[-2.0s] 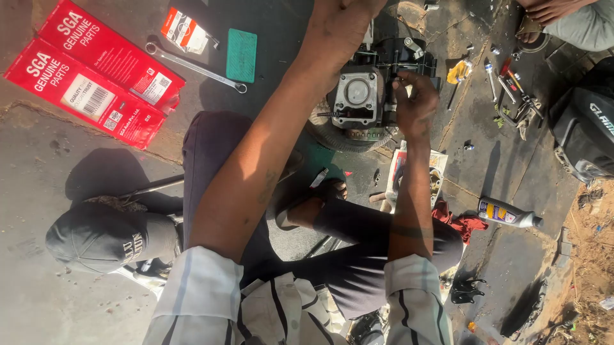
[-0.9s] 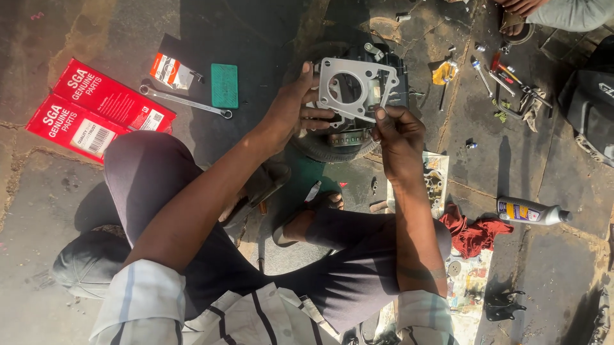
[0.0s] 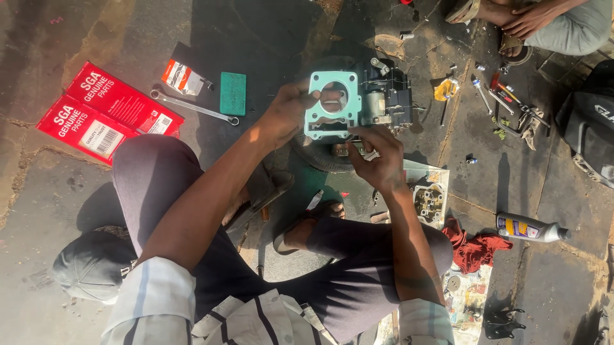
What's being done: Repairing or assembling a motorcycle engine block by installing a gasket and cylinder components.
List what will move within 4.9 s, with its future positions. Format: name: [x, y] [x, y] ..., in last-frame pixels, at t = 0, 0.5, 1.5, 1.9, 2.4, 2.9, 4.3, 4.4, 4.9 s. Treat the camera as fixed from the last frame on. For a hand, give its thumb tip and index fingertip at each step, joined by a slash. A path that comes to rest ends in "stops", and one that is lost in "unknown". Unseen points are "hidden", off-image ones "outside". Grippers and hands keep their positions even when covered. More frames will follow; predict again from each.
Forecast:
metal cylinder head gasket: [333, 104] [342, 115] [371, 100] [350, 105] [325, 112] [324, 114] [324, 113] [323, 113] [312, 101]
left hand: [320, 92]/[333, 86] [324, 95]/[336, 93] [319, 105]/[324, 97] [323, 114]/[327, 103] [305, 123]/[308, 112] [305, 125]/[307, 115] [302, 127]/[302, 98] [301, 127]/[302, 98] [300, 94]/[304, 94]
right hand: [347, 142]/[346, 133] [370, 120]/[364, 122] [402, 108]/[396, 109] [378, 110]/[374, 115] [343, 110]/[345, 110] [343, 112]/[346, 115] [341, 115]/[345, 117] [341, 116]/[343, 116] [345, 105]/[342, 107]

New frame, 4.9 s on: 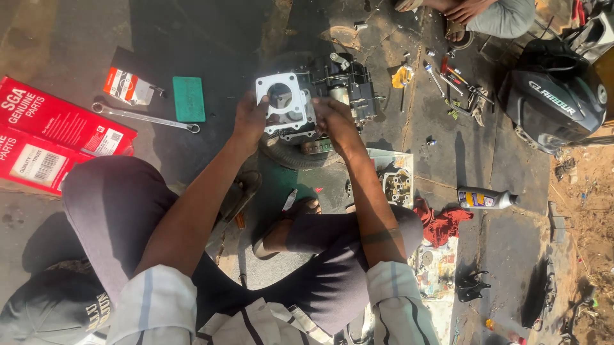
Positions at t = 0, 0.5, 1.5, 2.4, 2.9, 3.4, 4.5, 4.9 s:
metal cylinder head gasket: [281, 102] [264, 24] [255, 18] [272, 34] [360, 84] [412, 98] [234, 86] [259, 68]
left hand: [268, 95]/[272, 95] [234, 19]/[243, 19] [228, 11]/[238, 17] [249, 27]/[254, 30] [311, 85]/[317, 79] [289, 88]/[288, 86] [229, 95]/[231, 92] [242, 81]/[247, 76]
right hand: [315, 103]/[312, 105] [324, 98]/[321, 90] [297, 97]/[300, 95] [295, 88]/[296, 86] [368, 98]/[359, 101] [430, 106]/[417, 118] [303, 125]/[303, 110] [257, 123]/[253, 117]

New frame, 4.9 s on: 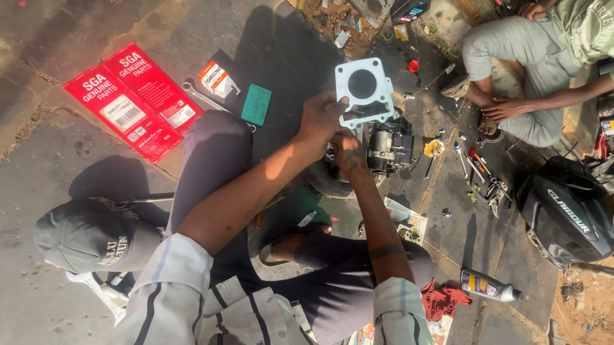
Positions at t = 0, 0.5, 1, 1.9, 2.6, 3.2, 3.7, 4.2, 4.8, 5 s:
metal cylinder head gasket: [364, 92] [365, 85] [370, 86] [416, 112] [431, 118] [410, 115] [419, 115] [415, 117] [407, 124] [397, 128]
left hand: [348, 98]/[350, 96] [349, 91]/[351, 94] [354, 92]/[354, 94] [328, 146]/[323, 141] [321, 146]/[327, 132] [336, 144]/[336, 140] [327, 139]/[327, 138] [329, 148]/[330, 146] stops
right hand: [332, 141]/[330, 136] [331, 141]/[328, 132] [337, 143]/[329, 133] [435, 123]/[424, 126] [447, 128]/[434, 130] [426, 124]/[417, 123] [435, 126]/[424, 126] [429, 127]/[419, 128] [421, 131]/[411, 134] [411, 133]/[403, 134]

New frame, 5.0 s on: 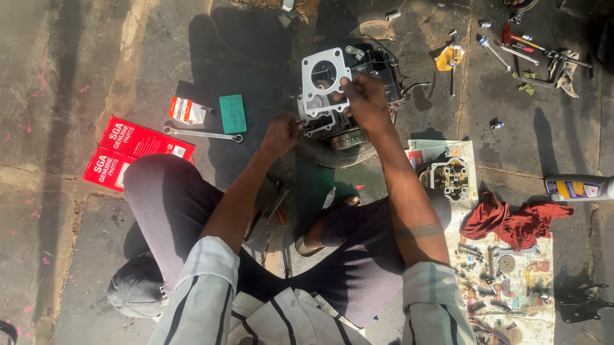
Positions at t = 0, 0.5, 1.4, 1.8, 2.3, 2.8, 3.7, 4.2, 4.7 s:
metal cylinder head gasket: [326, 81] [326, 86] [288, 99] [290, 106] [295, 105] [288, 105] [285, 104] [286, 103] [313, 195]
dark timing chain: [309, 125] [300, 132] [301, 126] hidden hidden hidden hidden hidden [293, 134]
left hand: [300, 126]/[297, 121] [289, 144]/[286, 135] [293, 105]/[304, 107] [295, 128]/[285, 97] [292, 123]/[280, 93] [290, 125]/[287, 116] [289, 124]/[268, 90] [286, 119]/[273, 96] [280, 108]/[282, 123]
right hand: [342, 80]/[339, 83] [342, 83]/[340, 87] [318, 101]/[314, 106] [316, 110]/[318, 112] [317, 109]/[320, 108] [310, 109]/[313, 109] [315, 111]/[311, 107] [310, 107]/[307, 108] [317, 179]/[326, 174]

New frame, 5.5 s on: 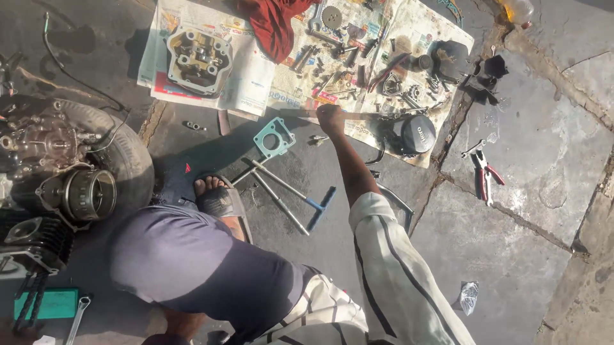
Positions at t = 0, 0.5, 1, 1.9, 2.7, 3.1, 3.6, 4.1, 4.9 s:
dark timing chain: [33, 295] outside outside hidden hidden hidden hidden hidden outside
long reddish-brown cam chain guide: [387, 71] [362, 65] [356, 51] outside outside outside outside outside outside
right hand: [317, 109]/[316, 109] [336, 97]/[341, 79] [341, 72]/[344, 62] outside outside outside outside outside outside

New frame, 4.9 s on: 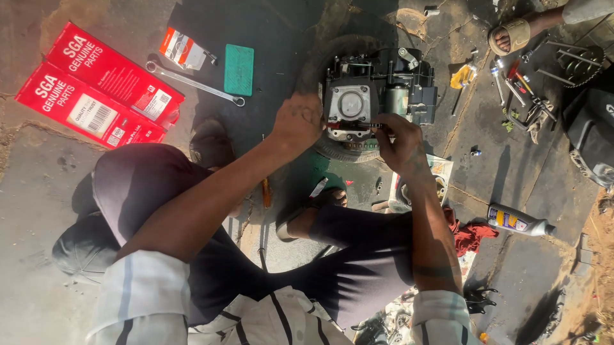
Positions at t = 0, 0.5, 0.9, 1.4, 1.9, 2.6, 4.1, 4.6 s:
long reddish-brown cam chain guide: [336, 125] [321, 119] [323, 118] [325, 119] hidden hidden hidden hidden
left hand: [315, 112]/[315, 115] [305, 139]/[307, 135] [317, 143]/[315, 145] [317, 140]/[318, 134] [332, 133]/[332, 134] [338, 132]/[340, 129] [317, 134]/[321, 131] [321, 135]/[323, 132]
right hand: [376, 130]/[373, 121] [373, 130]/[369, 120] [368, 124]/[365, 117] [365, 124]/[362, 113] [364, 123]/[360, 113] [364, 122]/[360, 112] [368, 117]/[366, 115] [373, 118]/[373, 118]

